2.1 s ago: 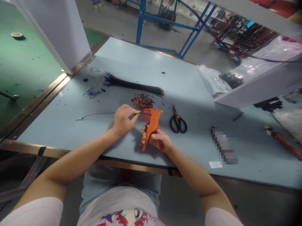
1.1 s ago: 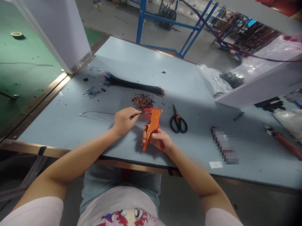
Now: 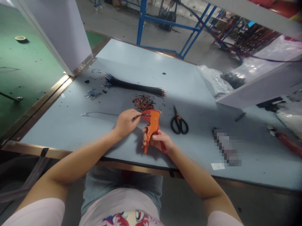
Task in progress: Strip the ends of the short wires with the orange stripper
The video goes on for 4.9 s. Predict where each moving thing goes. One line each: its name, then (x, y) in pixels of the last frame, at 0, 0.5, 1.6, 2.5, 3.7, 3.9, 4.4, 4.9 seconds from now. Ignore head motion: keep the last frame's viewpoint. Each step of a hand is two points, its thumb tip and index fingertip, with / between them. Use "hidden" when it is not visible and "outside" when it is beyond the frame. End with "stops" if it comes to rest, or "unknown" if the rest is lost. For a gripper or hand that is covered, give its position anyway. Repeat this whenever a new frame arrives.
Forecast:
short black wire with blue tip: (116, 115) (116, 116) (117, 115) (118, 116) (113, 115) (115, 116) (121, 119) (120, 120)
left hand: (140, 117)/(143, 116) (140, 117)/(143, 117) (139, 116)/(142, 115) (140, 115)/(141, 115) (140, 116)/(136, 119) (139, 116)/(136, 118) (144, 129)/(144, 129) (143, 126)/(144, 127)

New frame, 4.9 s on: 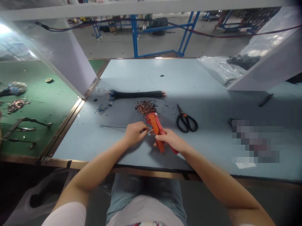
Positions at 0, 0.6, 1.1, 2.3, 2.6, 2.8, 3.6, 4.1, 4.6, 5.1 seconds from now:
orange wire stripper: (158, 129) (165, 121) (157, 131) (160, 128) (160, 129) (160, 129) (161, 126) (162, 126) (160, 124) (156, 129)
short black wire with blue tip: (125, 128) (125, 129) (123, 130) (122, 137) (122, 136) (124, 136) (128, 136) (127, 136) (121, 136) (118, 135)
left hand: (147, 130)/(148, 131) (147, 129)/(146, 131) (146, 129)/(144, 128) (145, 128)/(140, 128) (145, 130)/(143, 129) (145, 129)/(144, 129) (150, 133)/(149, 132) (149, 133)/(152, 131) (144, 127)/(147, 127) (138, 120)/(139, 120)
right hand: (154, 137)/(151, 134) (163, 124)/(159, 121) (153, 133)/(151, 134) (155, 127)/(156, 130) (156, 128)/(155, 132) (157, 129)/(154, 133) (159, 130)/(152, 129) (160, 130)/(154, 127) (161, 129)/(153, 127) (157, 137)/(150, 133)

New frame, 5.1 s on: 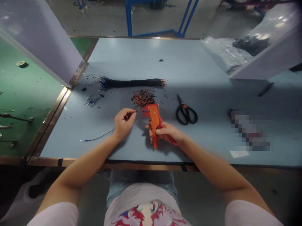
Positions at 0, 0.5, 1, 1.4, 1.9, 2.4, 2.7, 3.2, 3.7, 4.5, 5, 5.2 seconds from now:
orange wire stripper: (156, 123) (154, 126) (155, 126) (155, 127) (155, 126) (156, 125) (156, 126) (156, 126) (157, 127) (160, 122) (153, 125) (149, 131)
short black wire with blue tip: (113, 131) (115, 130) (115, 129) (115, 127) (115, 126) (114, 126) (114, 125) (113, 125) (113, 123) (111, 122) (102, 118) (107, 119)
left hand: (135, 114)/(136, 113) (137, 117)/(138, 117) (137, 118)/(139, 119) (138, 118)/(139, 119) (137, 119)/(139, 120) (138, 119)/(139, 120) (137, 119)/(139, 120) (137, 119)/(139, 120) (138, 121)/(140, 122) (135, 117)/(137, 118) (121, 107)/(123, 105) (132, 113)/(133, 111)
right hand: (156, 132)/(148, 127) (157, 136)/(147, 132) (154, 136)/(148, 134) (153, 136)/(148, 134) (153, 136)/(149, 134) (153, 135)/(150, 135) (153, 136)/(150, 136) (152, 136)/(151, 137) (154, 135)/(157, 140) (161, 125)/(155, 129) (155, 132)/(155, 126) (149, 138)/(150, 129)

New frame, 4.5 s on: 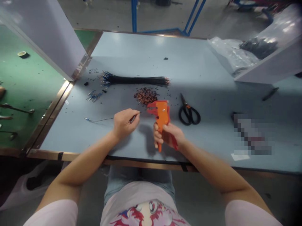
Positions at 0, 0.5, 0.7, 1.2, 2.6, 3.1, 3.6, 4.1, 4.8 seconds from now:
orange wire stripper: (163, 121) (155, 124) (150, 129) (152, 131) stops
short black wire with blue tip: (113, 118) (104, 114) (110, 115) (120, 121) (128, 119) (134, 117) (129, 121) (125, 122) (125, 122)
left hand: (138, 114)/(139, 115) (124, 104)/(126, 102) (134, 110)/(136, 108) (147, 125)/(150, 124) (148, 122)/(149, 123) (145, 118)/(146, 118) (143, 119)/(145, 115) (144, 121)/(146, 122) (143, 121)/(145, 123)
right hand: (165, 124)/(158, 127) (157, 131)/(157, 124) (150, 137)/(152, 128) (157, 127)/(153, 125) (157, 124)/(154, 117) (165, 119)/(162, 122) (164, 117)/(160, 118) (160, 119)/(156, 120) (159, 120)/(155, 121)

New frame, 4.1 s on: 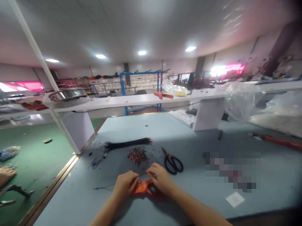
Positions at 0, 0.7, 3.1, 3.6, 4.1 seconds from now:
short black wire with blue tip: (121, 182) (121, 181) (116, 177) (116, 177) (106, 180)

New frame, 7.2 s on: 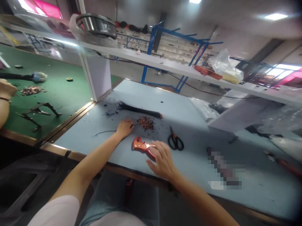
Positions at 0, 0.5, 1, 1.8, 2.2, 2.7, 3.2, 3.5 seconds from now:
orange wire stripper: (147, 148) (147, 148) (155, 134) (156, 137) stops
short black wire with blue tip: (117, 131) (117, 129) (117, 127) (127, 133) (129, 137) stops
left hand: (133, 126)/(133, 125) (132, 122)/(133, 124) (136, 119)/(137, 120) (147, 131)/(148, 132) (149, 135)/(150, 136) stops

